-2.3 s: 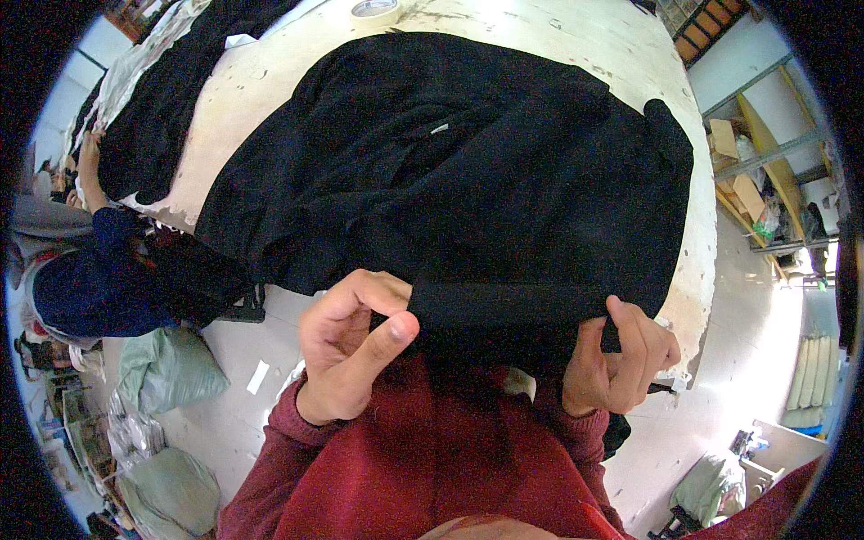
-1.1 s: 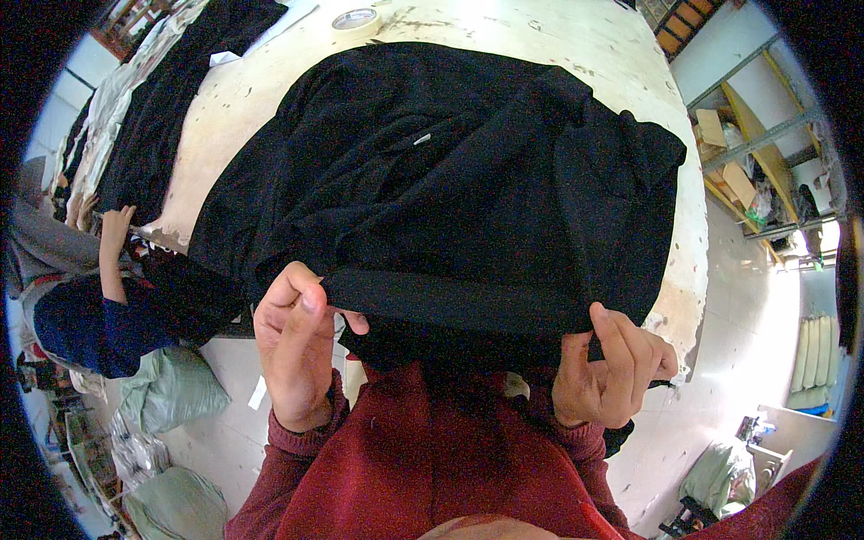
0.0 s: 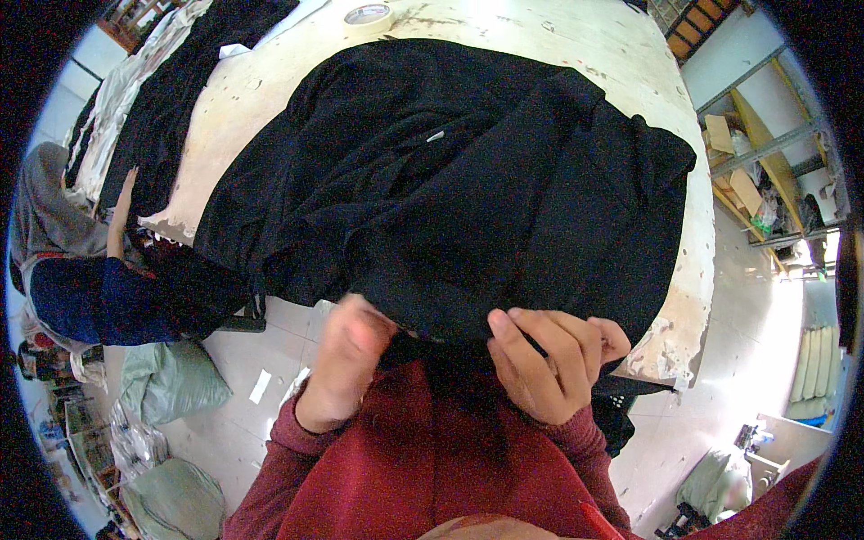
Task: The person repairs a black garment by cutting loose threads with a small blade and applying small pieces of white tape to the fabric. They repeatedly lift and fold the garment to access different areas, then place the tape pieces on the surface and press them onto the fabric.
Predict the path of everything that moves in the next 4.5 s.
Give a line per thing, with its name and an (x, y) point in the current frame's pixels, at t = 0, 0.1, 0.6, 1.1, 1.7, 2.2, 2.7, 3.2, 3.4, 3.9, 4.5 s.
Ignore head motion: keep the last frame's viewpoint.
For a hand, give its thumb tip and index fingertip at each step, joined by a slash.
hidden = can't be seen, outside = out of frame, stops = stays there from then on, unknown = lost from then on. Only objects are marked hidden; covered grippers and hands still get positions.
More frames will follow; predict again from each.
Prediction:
black garment: (452, 200) (452, 201) (452, 196) (452, 194) (410, 183) (397, 176) (418, 177) (430, 186) (430, 186) (426, 184) (423, 183)
blue thread snips: hidden hidden hidden hidden (390, 38) (399, 25) (557, 163) (514, 315) (510, 313) stops
left hand: (384, 321)/(412, 309) (436, 370)/(457, 322) (461, 347)/(398, 270) (455, 322)/(380, 257) (412, 241)/(354, 221) (418, 254)/(353, 210) (419, 290)/(319, 233) (423, 306)/(305, 265) (419, 312)/(305, 267) (416, 307)/(311, 265) (418, 301)/(318, 257)
right hand: (497, 336)/(495, 321) (499, 337)/(499, 338) (500, 340)/(505, 348) (485, 331)/(490, 308) (435, 35)/(443, 42) (397, 27)/(398, 28) (555, 185)/(559, 144) (492, 337)/(495, 294) (480, 337)/(481, 291) stops

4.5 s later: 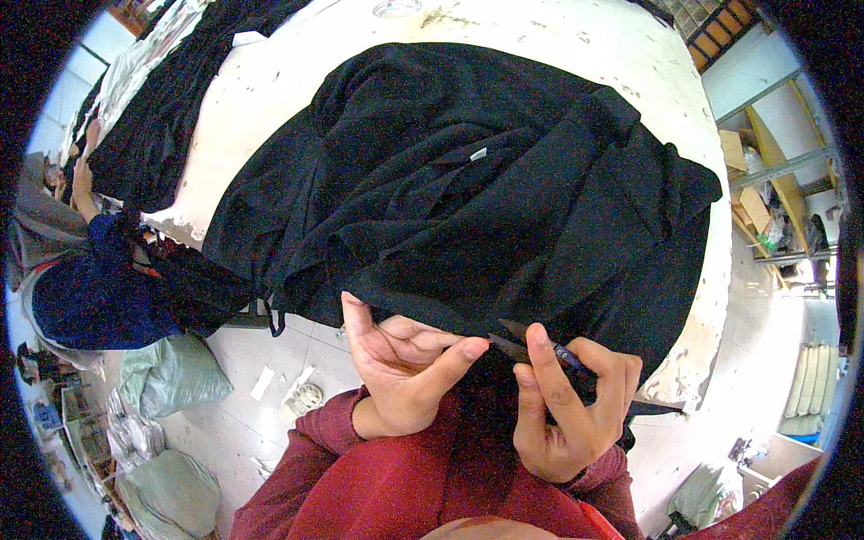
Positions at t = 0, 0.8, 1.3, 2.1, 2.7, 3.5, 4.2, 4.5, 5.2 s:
black garment: (468, 207) (468, 207) (466, 206) (467, 207) (468, 207) (471, 204) (472, 199) (460, 202) (443, 209)
blue thread snips: (551, 352) (553, 349) (531, 384) (523, 406) (515, 419) (534, 372) (536, 378) (505, 352) (508, 353)
left hand: (463, 336)/(347, 277) (476, 339)/(374, 255) (466, 338)/(375, 245) (460, 344)/(367, 250) (467, 336)/(383, 249) (440, 325)/(357, 249) (398, 293)/(339, 239) (377, 276)/(311, 258) (373, 275)/(323, 256)
right hand: (520, 372)/(527, 333) (520, 357)/(533, 321) (520, 334)/(527, 300) (529, 355)/(517, 330) (527, 361)/(521, 357) (544, 323)/(549, 299) (546, 328)/(551, 315) (520, 317)/(520, 317) (518, 320)/(513, 303)

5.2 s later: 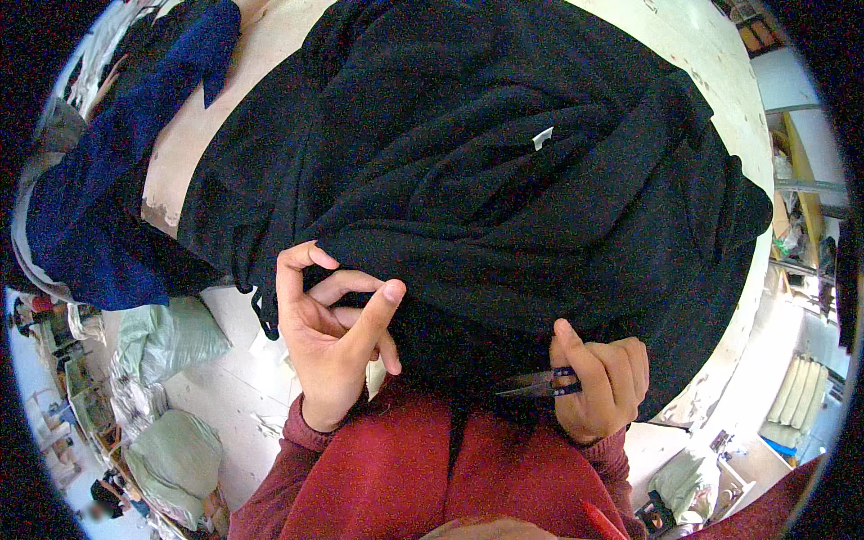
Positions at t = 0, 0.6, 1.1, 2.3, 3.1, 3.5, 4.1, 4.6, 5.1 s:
black garment: (486, 200) (483, 198) (483, 199) (490, 188) (483, 203) (482, 193) (506, 186) stops
blue thread snips: (544, 383) (673, 315) (676, 304) stops
left hand: (389, 286)/(323, 257) (388, 290)/(324, 258) (392, 300)/(317, 259) (392, 297)/(383, 280) (384, 308)/(377, 290) (391, 324)/(385, 306) outside outside (498, 443)/(473, 426)
right hand: (557, 340)/(560, 330) (647, 316)/(700, 289) (544, 351)/(528, 334) (571, 353)/(578, 335) (572, 357)/(567, 340) (567, 363)/(562, 356) (657, 386)/(660, 383) (654, 360)/(667, 351) (543, 469)/(611, 442)

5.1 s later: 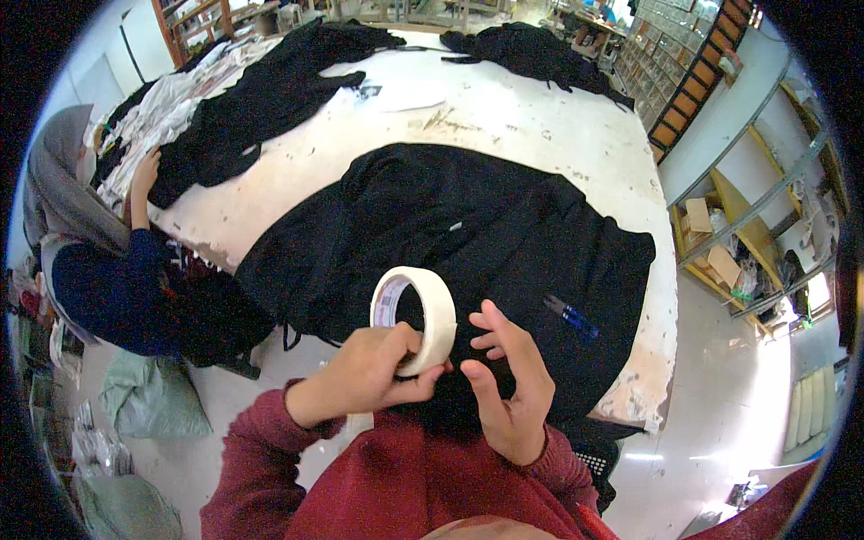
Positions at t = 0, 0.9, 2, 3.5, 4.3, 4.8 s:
roll of white masking tape: (413, 321) (416, 382) (391, 396) (414, 411) (398, 398) (367, 394)
small piece of white tape: hidden hidden hidden hidden (456, 401) (438, 348)
left hand: (439, 378)/(419, 351) (439, 419)/(424, 392) (417, 419)/(415, 395) (424, 408)/(429, 402) (404, 392)/(406, 385) (380, 386)/(378, 386)
right hand: (461, 362)/(483, 313) (444, 411)/(455, 408) (433, 411)/(425, 386) (433, 424)/(435, 405) (440, 402)/(441, 396) (435, 353)/(469, 328)

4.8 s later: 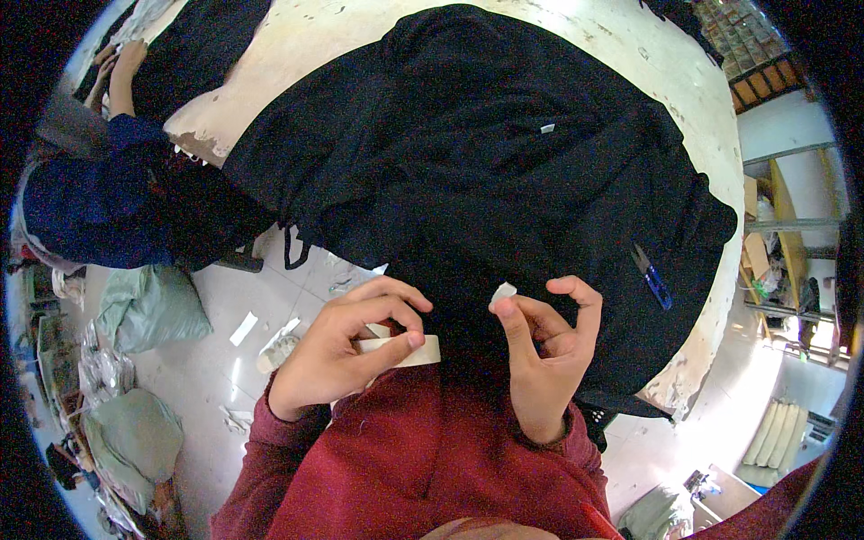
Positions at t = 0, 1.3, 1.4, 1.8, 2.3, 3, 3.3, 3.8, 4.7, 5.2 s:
roll of white masking tape: (398, 350) (411, 306) (411, 303) (415, 297) (414, 294) (400, 307) (391, 342) (400, 343) (429, 347) (433, 338)
small piece of white tape: (502, 294) (483, 234) (488, 236) (479, 249) (472, 253) (460, 259) stops
left hand: (417, 339)/(415, 338) (435, 299)/(430, 294) (434, 293)/(430, 287) (433, 281)/(428, 278) (427, 274)/(425, 266) (394, 298)/(404, 288) (397, 336)/(384, 282) (416, 372)/(414, 353) (426, 378)/(431, 371) (419, 354)/(429, 353)
right hand: (499, 303)/(548, 276) (506, 258)/(505, 237) (502, 261)/(498, 238) (488, 272)/(484, 237) (487, 264)/(481, 240) (443, 306)/(454, 261) (425, 340)/(426, 321) (427, 364)/(431, 343) (429, 382)/(441, 370) (439, 381)/(445, 369)

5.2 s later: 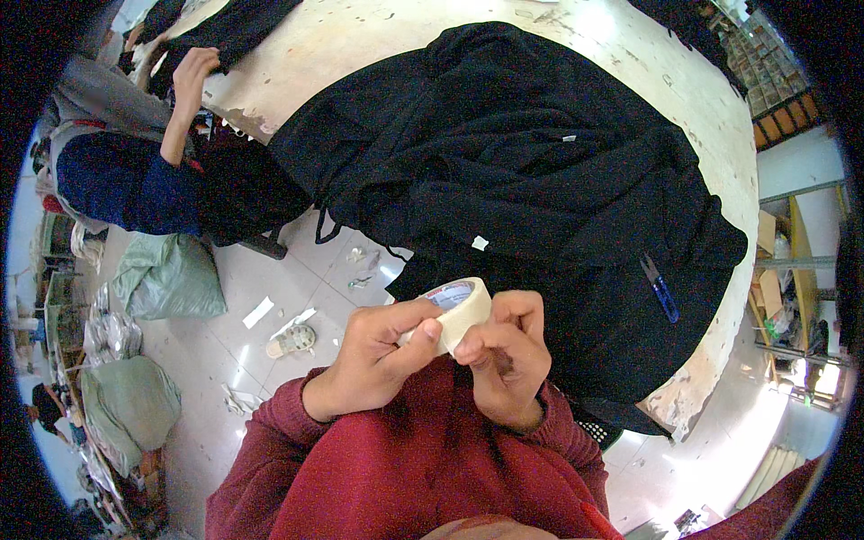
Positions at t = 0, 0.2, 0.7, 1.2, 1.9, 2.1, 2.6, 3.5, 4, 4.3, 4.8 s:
black garment: (520, 198) (520, 198) (520, 198) (519, 198) (520, 196) (519, 196) (519, 197) (521, 195) (525, 197) (536, 203) (538, 200)
blue thread snips: (659, 286) (659, 286) (659, 286) (659, 286) (659, 286) (659, 286) (659, 286) (659, 286) (655, 298) (695, 332) (705, 354)
roll of white masking tape: (447, 315) (401, 248) (351, 120) stops
small piece of white tape: (479, 243) (479, 243) (479, 243) (499, 262) (496, 262) (496, 266) (491, 272) (493, 277) (477, 260) (468, 250) hidden
small piece of white tape: hidden (517, 347) (541, 230) (606, 295) (580, 298) (532, 296) (530, 275) (525, 283) (512, 249) (494, 248) hidden
left hand: (432, 325)/(441, 329) (377, 247)/(385, 265) (385, 159)/(383, 168) (489, 272)/(508, 270) (482, 276)/(504, 266) (482, 285)/(502, 275) (477, 293)/(489, 289) (507, 293)/(521, 271) (506, 256)/(518, 236) (505, 263)/(511, 241) (478, 277)/(484, 283)
right hand: (448, 353)/(455, 342) (521, 342)/(506, 337) (531, 274)/(540, 236) (551, 302)/(609, 282) (565, 306)/(581, 293) (529, 302)/(542, 300) (530, 298)/(519, 271) (540, 304)/(530, 286) (654, 312)/(666, 299) (694, 340)/(694, 339) (615, 280)/(628, 252)

